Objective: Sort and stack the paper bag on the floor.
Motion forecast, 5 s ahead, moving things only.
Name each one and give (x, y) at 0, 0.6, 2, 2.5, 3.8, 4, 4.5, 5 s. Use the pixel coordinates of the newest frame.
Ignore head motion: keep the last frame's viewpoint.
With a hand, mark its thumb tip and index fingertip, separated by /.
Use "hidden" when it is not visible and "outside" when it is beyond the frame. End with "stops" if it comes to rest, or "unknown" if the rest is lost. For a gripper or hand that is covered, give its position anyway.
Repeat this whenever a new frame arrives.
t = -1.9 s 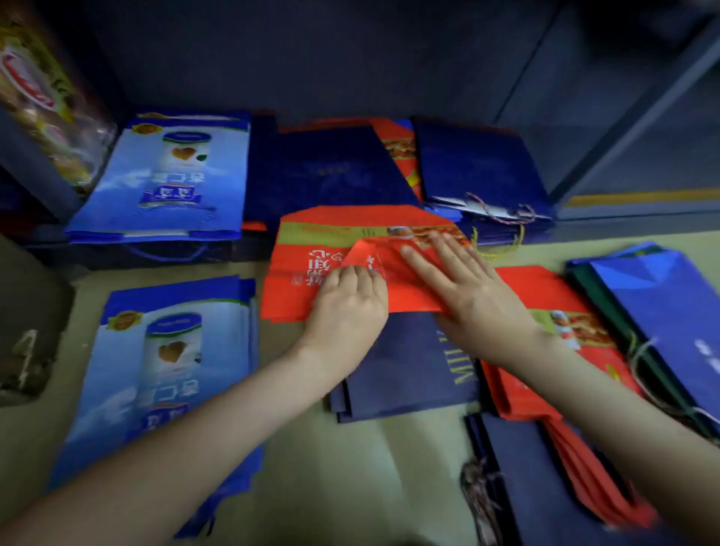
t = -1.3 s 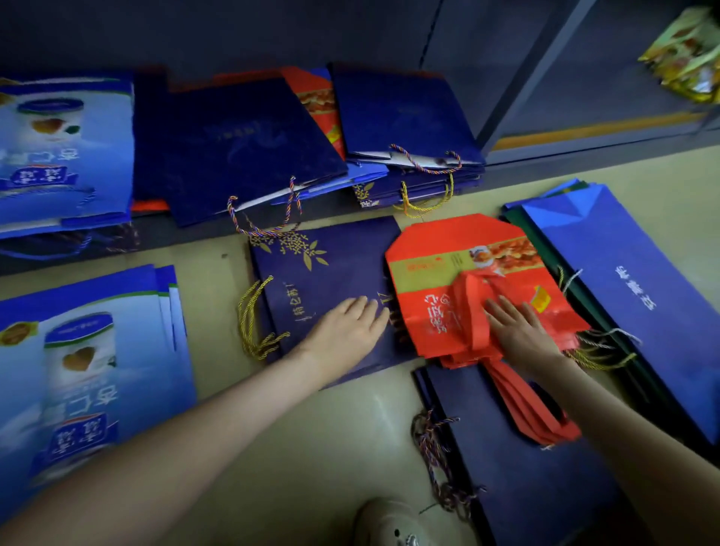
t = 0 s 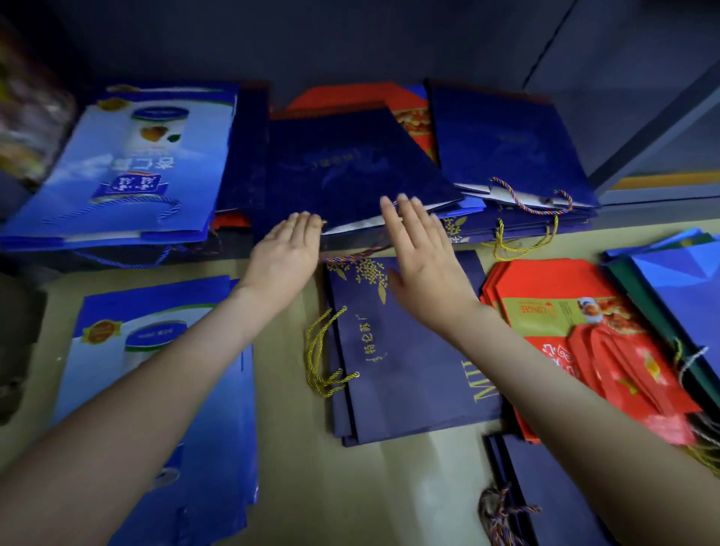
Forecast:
stack of red congee gift bags: (540, 377) (540, 377) (540, 377) (540, 377) (540, 377) (540, 377) (581, 295) (609, 310)
navy paper bag with striped cord handles: (349, 169) (404, 257) (640, 518) outside (684, 537) outside stops
left hand: (301, 243)/(304, 221) (358, 336)/(384, 314) (542, 441)/(529, 431) (508, 457)/(499, 437) (540, 397)/(577, 383) (561, 399)/(600, 391) (561, 343)/(571, 318) (617, 364)/(632, 361)
right hand: (402, 271)/(391, 203) (468, 311)/(433, 268) outside/(546, 410) (500, 521)/(554, 438) (590, 464)/(571, 444) (618, 475)/(604, 452) (573, 474)/(576, 437) (664, 353)/(632, 342)

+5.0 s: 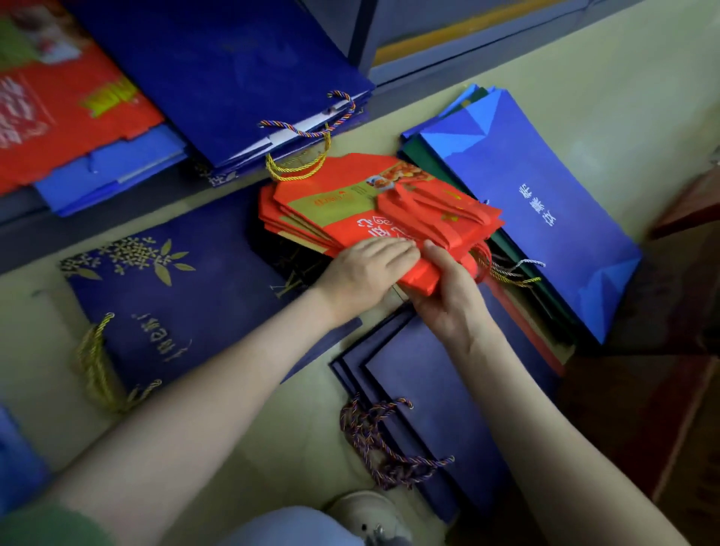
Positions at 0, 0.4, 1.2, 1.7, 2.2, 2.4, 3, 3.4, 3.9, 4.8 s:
stack of red congee gift bags: (371, 214) (429, 193) (437, 212) (414, 216) (399, 208) stops
navy paper bag with striped cord handles: (225, 68) (225, 68) (225, 68) (225, 68) (225, 68) (225, 68) (225, 68) (225, 68) (251, 190) (459, 405)
left hand: (391, 264)/(408, 253) (354, 241)/(380, 216) (341, 264)/(380, 229) (314, 285)/(332, 234) (137, 225)/(108, 147) (86, 216)/(31, 145) (100, 189)/(58, 150) (101, 243)/(70, 162) (189, 298)/(209, 270) (353, 396)/(377, 360)
right hand: (424, 238)/(405, 234) (486, 247)/(482, 222) (460, 273)/(461, 256) (408, 287)/(438, 293) (249, 250)/(238, 174) (259, 255)/(240, 178) (295, 211)/(285, 167) (248, 144)/(232, 112) (260, 301)/(241, 258) (384, 460)/(395, 384)

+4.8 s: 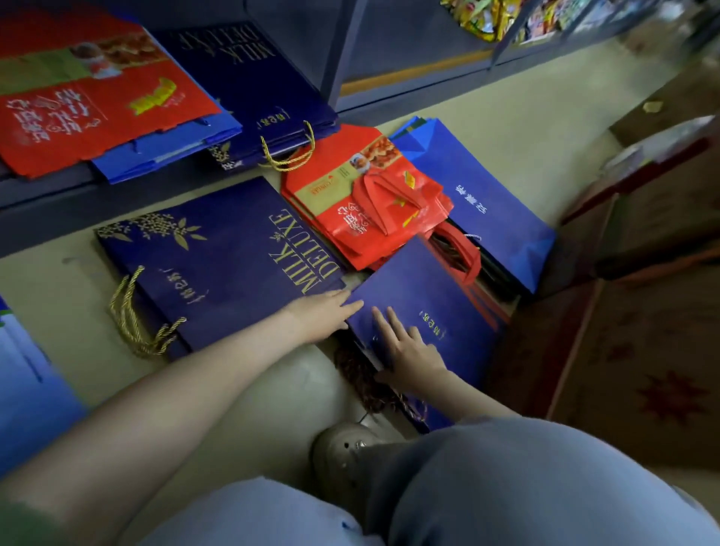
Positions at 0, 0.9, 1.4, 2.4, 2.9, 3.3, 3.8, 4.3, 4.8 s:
red congee gift bag: (96, 90) (96, 90) (76, 89) (361, 206) (396, 201) (398, 155) (410, 186) (413, 182) (401, 171)
left hand: (346, 318)/(362, 292) (213, 208)/(205, 163) (78, 176)/(55, 136) (269, 282)/(283, 239) (299, 275)/(305, 239) (354, 238)/(356, 221) (316, 265)/(326, 223) (302, 266)/(309, 219) (289, 272)/(300, 225)
right hand: (374, 368)/(378, 304) (287, 262)/(288, 197) (168, 185)/(156, 123) (348, 240)/(334, 206) (401, 236)/(374, 212) (417, 194)/(395, 183) (417, 251)/(392, 223) (385, 225)/(363, 198) (363, 236)/(353, 210)

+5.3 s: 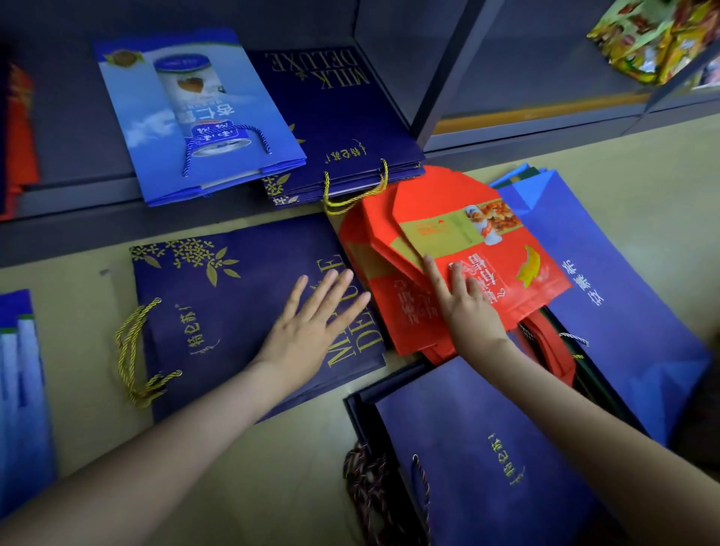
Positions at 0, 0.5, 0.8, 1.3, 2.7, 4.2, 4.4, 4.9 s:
red congee gift bag: (472, 248) (375, 295) (385, 281) (360, 289) (227, 366) (440, 246) stops
light blue almond drink bag: (200, 113) (200, 113) (200, 113) (200, 113) (200, 113) (179, 102) (162, 103) outside
left hand: (309, 335)/(360, 286) (270, 343)/(298, 313) (271, 362)/(301, 317) (314, 340)/(295, 301) (176, 372)/(136, 304) (184, 190)/(197, 135) (153, 185)/(164, 176) outside
right hand: (463, 299)/(438, 255) (381, 371)/(363, 340) (373, 344)/(358, 304) (351, 369)/(335, 320) (210, 510)/(195, 396) (349, 249)/(323, 200) (290, 234)/(274, 154) (54, 436)/(23, 413)

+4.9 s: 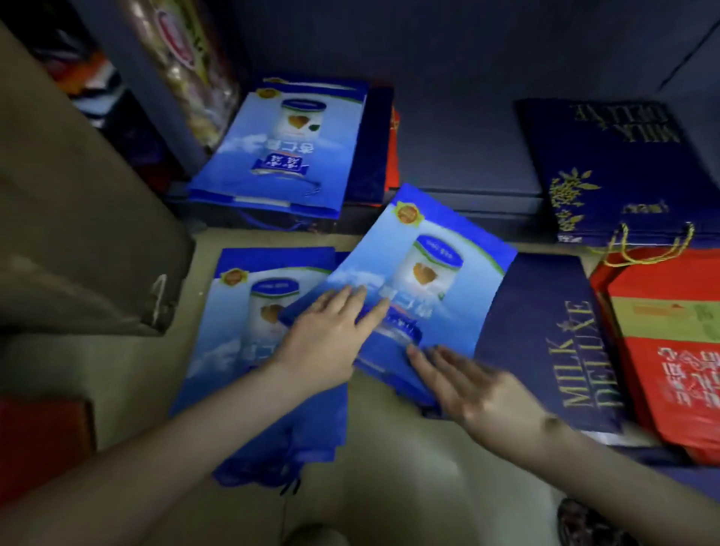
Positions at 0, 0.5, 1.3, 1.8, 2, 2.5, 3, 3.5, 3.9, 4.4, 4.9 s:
light blue almond drink bag: (411, 287) (249, 351) (228, 440) (228, 440) (228, 440) (228, 440) (228, 440) (228, 440) hidden hidden hidden
light blue almond drink bag: (287, 146) (287, 146) (290, 168) (294, 306) (297, 306) (364, 199) (288, 219) (310, 290) (275, 332) (279, 345) (276, 341)
light blue bag with a portrait on the can: hidden hidden (253, 174) (253, 174) (253, 174) (232, 179) (281, 106) (273, 170) (238, 213) (260, 260) hidden
left hand: (345, 356)/(367, 312) (239, 414)/(261, 369) (272, 223)/(287, 190) (254, 348)/(220, 302) (234, 337)/(196, 298) (236, 235)/(214, 201) (293, 278)/(278, 223) (259, 297)/(222, 245) (219, 343)/(179, 292) (246, 377)/(222, 322) (263, 264)/(245, 215)
right hand: (449, 365)/(421, 340) (342, 397)/(299, 375) (318, 201)/(347, 163) (326, 354)/(342, 287) (338, 352)/(361, 282) (396, 247)/(399, 196) (315, 248)/(334, 207) (348, 294)/(353, 242) (307, 352)/(337, 279) (298, 364)/(325, 305) (364, 231)/(344, 173)

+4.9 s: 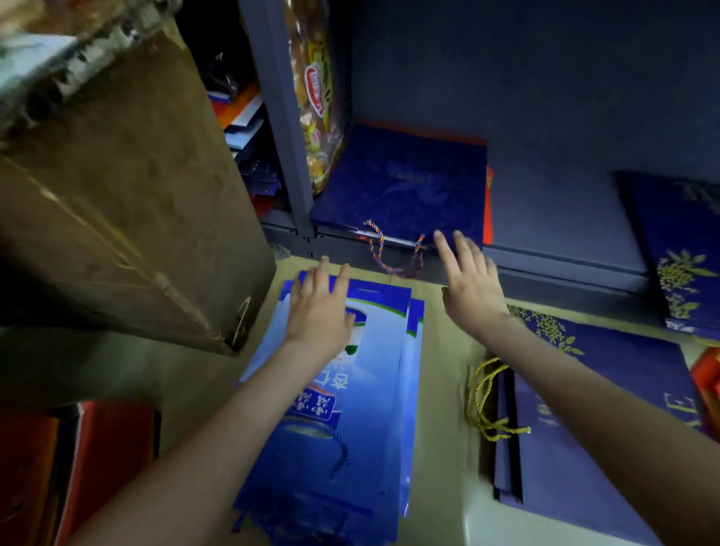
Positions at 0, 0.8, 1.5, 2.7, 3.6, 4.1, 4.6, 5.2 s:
navy paper bag with striped cord handles: (407, 186) (479, 240) outside hidden hidden outside stops
bunch of red congee gift bags: (488, 208) (488, 208) (488, 208) (488, 208) (457, 272) (573, 386) (581, 395) (591, 414)
left hand: (352, 307)/(343, 256) (476, 278)/(495, 257) outside (464, 257)/(488, 205) (505, 333)/(514, 314) (708, 437)/(643, 397) (600, 401)/(590, 356) (644, 464)/(637, 405)
right hand: (454, 287)/(445, 229) (566, 337)/(556, 276) outside (572, 309)/(588, 250) (552, 299)/(549, 274) (677, 514)/(668, 430) outside outside

